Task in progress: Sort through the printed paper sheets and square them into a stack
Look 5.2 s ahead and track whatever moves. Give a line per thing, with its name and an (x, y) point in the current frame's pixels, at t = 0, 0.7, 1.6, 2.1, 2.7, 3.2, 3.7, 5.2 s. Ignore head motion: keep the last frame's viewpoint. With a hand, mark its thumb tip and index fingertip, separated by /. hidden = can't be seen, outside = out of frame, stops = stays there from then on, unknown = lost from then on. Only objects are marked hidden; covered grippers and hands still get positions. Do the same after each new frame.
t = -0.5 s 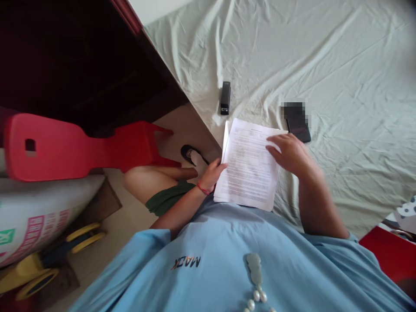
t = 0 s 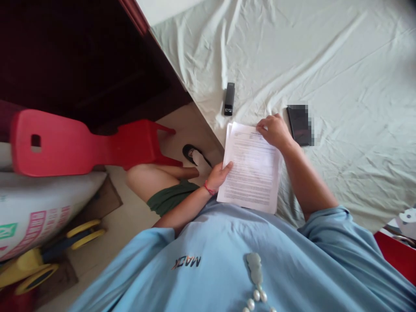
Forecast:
stack of printed paper sheets: (252, 168) (250, 167) (249, 167) (248, 163) (252, 167) (254, 169) (252, 168) (251, 148)
left hand: (234, 162)/(236, 165) (235, 155)/(235, 158) (232, 147)/(236, 152) (238, 140)/(238, 142) (243, 143)/(246, 147) (248, 146)/(246, 146) (245, 143)/(243, 148) (230, 142)/(227, 155)
right hand: (259, 126)/(256, 130) (245, 124)/(241, 125) (238, 124)/(242, 133) (249, 121)/(247, 127) (249, 124)/(242, 124) (244, 124)/(235, 120) (241, 119)/(242, 129) (234, 100)/(234, 100)

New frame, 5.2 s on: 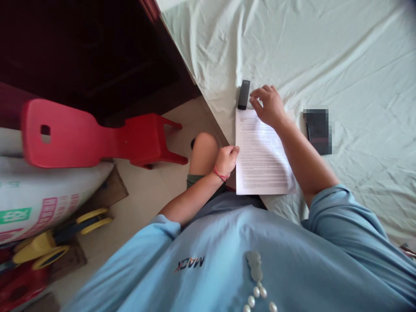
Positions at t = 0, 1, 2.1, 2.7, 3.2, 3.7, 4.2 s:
stack of printed paper sheets: (262, 153) (262, 166) (260, 168) (260, 167) (260, 168) (262, 167) (264, 166)
black stapler: (244, 94) (245, 110) stops
left hand: (240, 145)/(236, 158) (239, 159)/(239, 168) (242, 178)/(246, 183) (243, 176)/(247, 180) (236, 171)/(230, 179) (239, 176)/(230, 186) (239, 176)/(233, 186)
right hand: (248, 99)/(248, 100) (238, 111)/(232, 102) (282, 139)/(282, 131) (286, 150)/(288, 154) (287, 152)/(289, 156) (291, 151)/(292, 155) (295, 150)/(293, 151)

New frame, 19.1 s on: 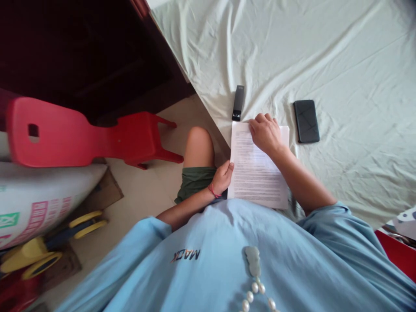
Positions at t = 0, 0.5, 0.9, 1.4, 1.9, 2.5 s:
stack of printed paper sheets: (259, 165) (260, 165) (260, 165) (260, 165) (259, 161) (256, 156)
left hand: (236, 163)/(234, 171) (237, 162)/(239, 172) (237, 163)/(239, 172) (236, 164)/(240, 171) (236, 159)/(242, 162) (233, 151)/(238, 158)
right hand: (250, 125)/(248, 128) (234, 142)/(230, 143) (244, 125)/(240, 120) (245, 120)/(244, 127) (242, 118)/(244, 126) (244, 111)/(243, 115)

